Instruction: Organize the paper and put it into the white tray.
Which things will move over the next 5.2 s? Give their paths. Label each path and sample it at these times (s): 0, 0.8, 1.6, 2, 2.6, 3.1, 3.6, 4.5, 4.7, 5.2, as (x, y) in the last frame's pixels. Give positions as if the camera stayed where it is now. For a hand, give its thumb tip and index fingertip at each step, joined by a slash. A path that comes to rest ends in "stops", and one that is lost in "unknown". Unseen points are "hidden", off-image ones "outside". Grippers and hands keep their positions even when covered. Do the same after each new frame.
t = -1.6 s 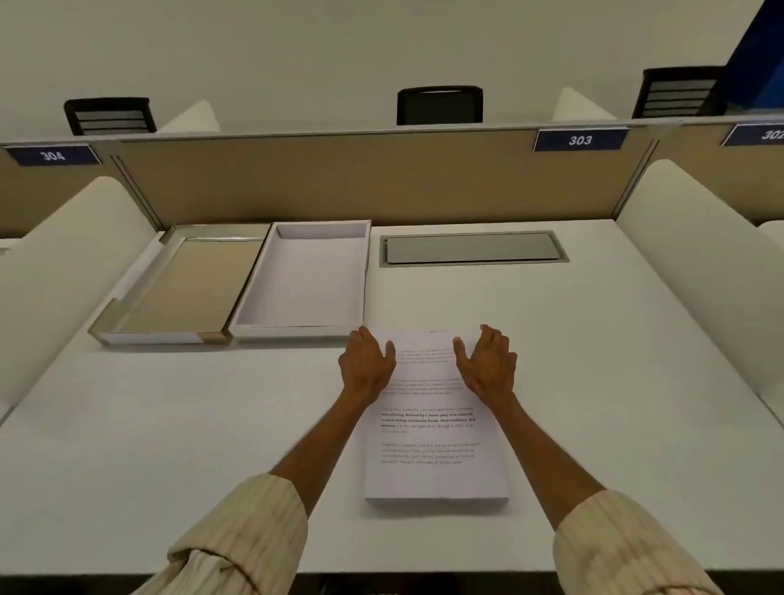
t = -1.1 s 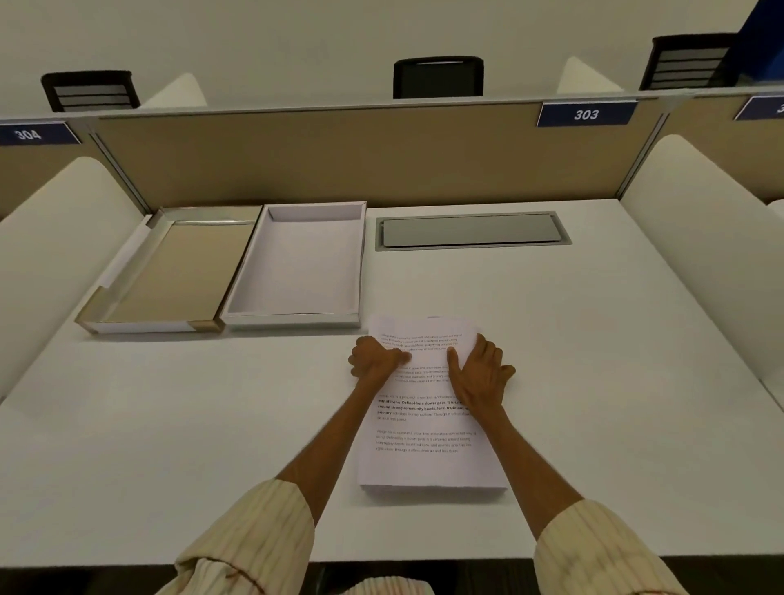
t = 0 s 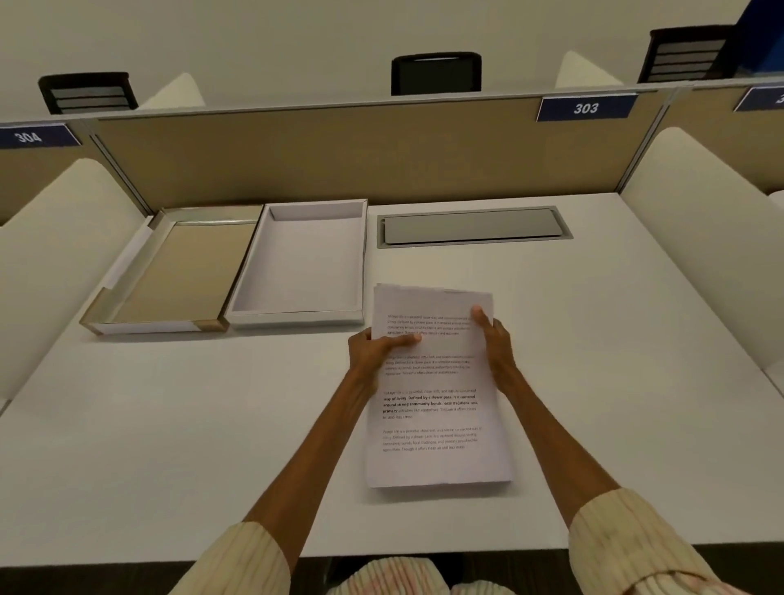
stack of printed paper: (435, 385) (435, 346) (446, 355) (443, 353) (445, 357) (426, 348) (352, 277) (296, 259) stops
left hand: (420, 344)/(407, 334) (375, 268)/(377, 273) (410, 312)/(380, 288) (374, 278)/(382, 289) (417, 341)/(401, 314) (401, 351)/(382, 326) (335, 274)/(322, 270) (279, 241)/(271, 259) (273, 233)/(269, 255) (270, 257)/(273, 263)
right hand: (473, 311)/(472, 322) (508, 266)/(499, 274) (489, 311)/(493, 297) (537, 276)/(506, 282) (471, 346)/(481, 325) (447, 349)/(456, 333) (375, 252)/(391, 270) (322, 249)/(340, 257) (324, 246)/(339, 254) (333, 247)/(342, 254)

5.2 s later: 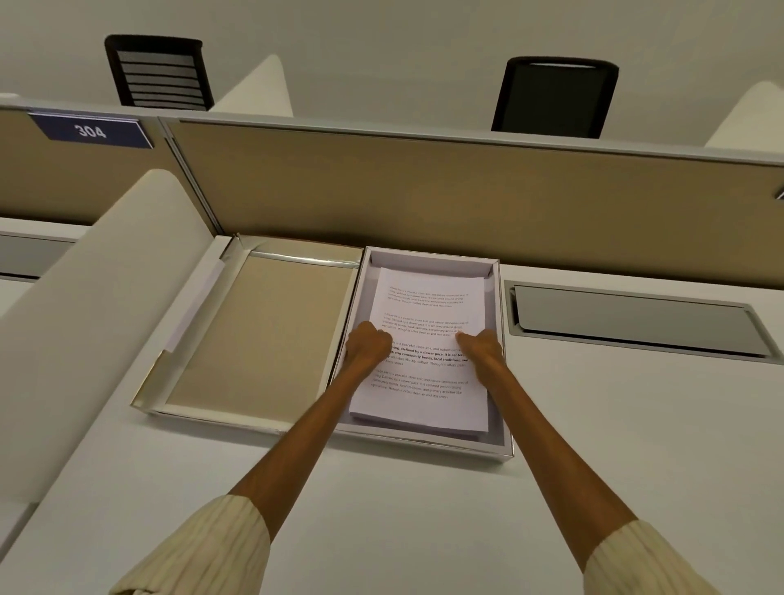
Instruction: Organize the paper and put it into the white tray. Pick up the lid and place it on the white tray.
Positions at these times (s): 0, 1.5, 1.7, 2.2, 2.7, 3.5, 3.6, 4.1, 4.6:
stack of printed paper: (424, 345) (415, 366) stops
gold box lid with white panel: (257, 331) (257, 331) (257, 331) (267, 330) (255, 328) (367, 274) (371, 282) (394, 301) (422, 319)
left hand: (381, 337)/(382, 345) (273, 369)/(265, 350) (249, 398)/(231, 378) (241, 419)/(203, 428) (241, 413)/(205, 407) (356, 382)/(329, 346) (353, 389)/(334, 347) (335, 379)/(329, 395) (354, 367)/(332, 372)
right hand: (462, 333)/(467, 339) (354, 337)/(373, 324) (298, 370)/(320, 346) (283, 434)/(277, 420) (253, 421)/(275, 418) (339, 252)/(378, 253) (363, 273)/(398, 264) (455, 296)/(453, 311) (491, 335)/(496, 351)

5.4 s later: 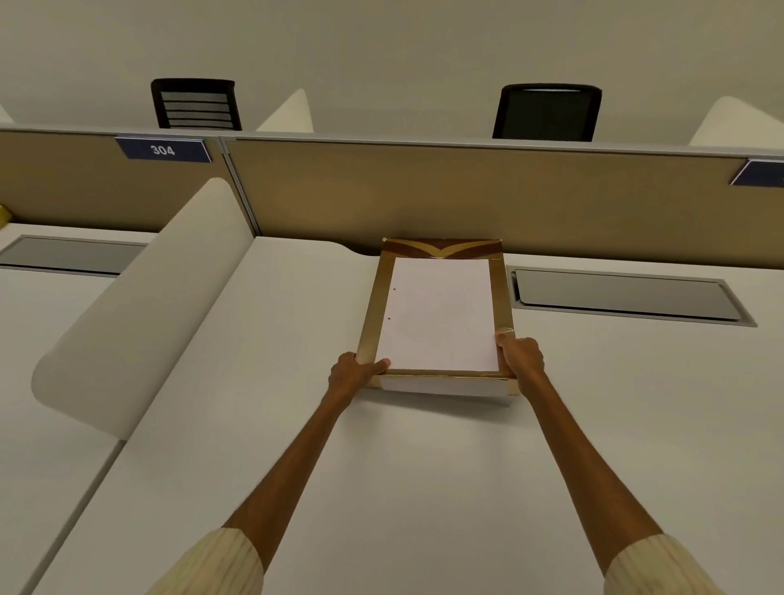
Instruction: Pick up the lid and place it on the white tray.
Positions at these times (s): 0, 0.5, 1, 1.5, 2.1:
left hand: (389, 361)/(361, 362) (393, 367)/(358, 364) (395, 345)/(363, 328) (377, 278)/(374, 284) (380, 273)/(371, 281)
right hand: (500, 332)/(506, 350) (501, 353)/(511, 359) (501, 343)/(519, 342) (511, 274)/(504, 291) (505, 278)/(505, 287)

